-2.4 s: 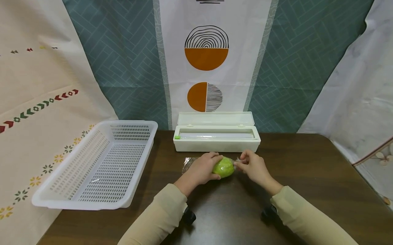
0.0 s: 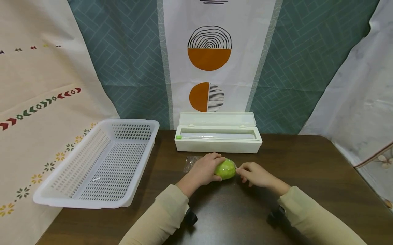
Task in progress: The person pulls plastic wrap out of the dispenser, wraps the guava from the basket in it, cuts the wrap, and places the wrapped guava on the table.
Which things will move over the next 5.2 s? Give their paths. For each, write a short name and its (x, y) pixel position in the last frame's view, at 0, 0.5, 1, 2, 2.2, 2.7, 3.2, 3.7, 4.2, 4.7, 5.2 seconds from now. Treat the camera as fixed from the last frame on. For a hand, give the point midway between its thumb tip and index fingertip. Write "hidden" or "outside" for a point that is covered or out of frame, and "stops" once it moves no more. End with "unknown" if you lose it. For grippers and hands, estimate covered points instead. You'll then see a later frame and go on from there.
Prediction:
left hand: (222, 169) (223, 171) (223, 171) (222, 170) (222, 171) (223, 171) (222, 171) (220, 169) (214, 168) (202, 165) (202, 168)
right hand: (236, 173) (236, 173) (236, 174) (236, 172) (235, 173) (237, 174) (236, 172) (224, 170) stops

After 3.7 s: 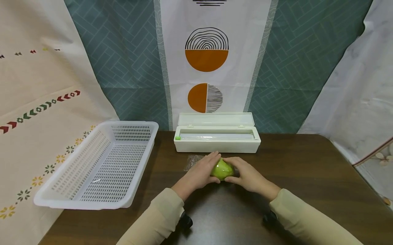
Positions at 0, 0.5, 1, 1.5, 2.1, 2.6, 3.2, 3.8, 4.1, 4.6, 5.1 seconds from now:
left hand: (219, 168) (213, 168) (201, 165) (201, 168) (198, 166) (196, 161) (193, 161) (191, 164) (192, 163) (193, 161) (196, 162)

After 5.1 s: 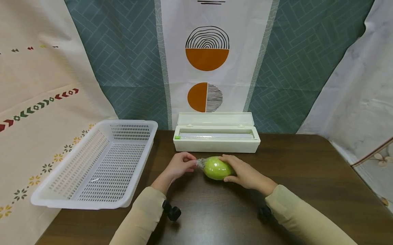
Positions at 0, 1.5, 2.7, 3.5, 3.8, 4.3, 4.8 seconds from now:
left hand: (195, 162) (196, 164) (199, 164) (198, 166) (200, 164) (201, 166) (199, 169)

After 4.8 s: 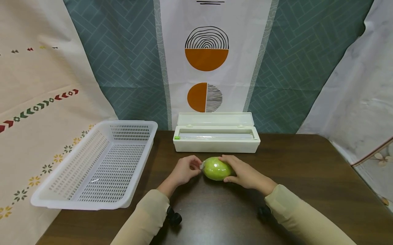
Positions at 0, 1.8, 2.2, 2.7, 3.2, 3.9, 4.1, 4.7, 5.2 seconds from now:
left hand: (199, 169) (202, 165) (201, 164) (201, 165) (202, 166) (203, 165) (202, 165) (202, 165) (201, 159)

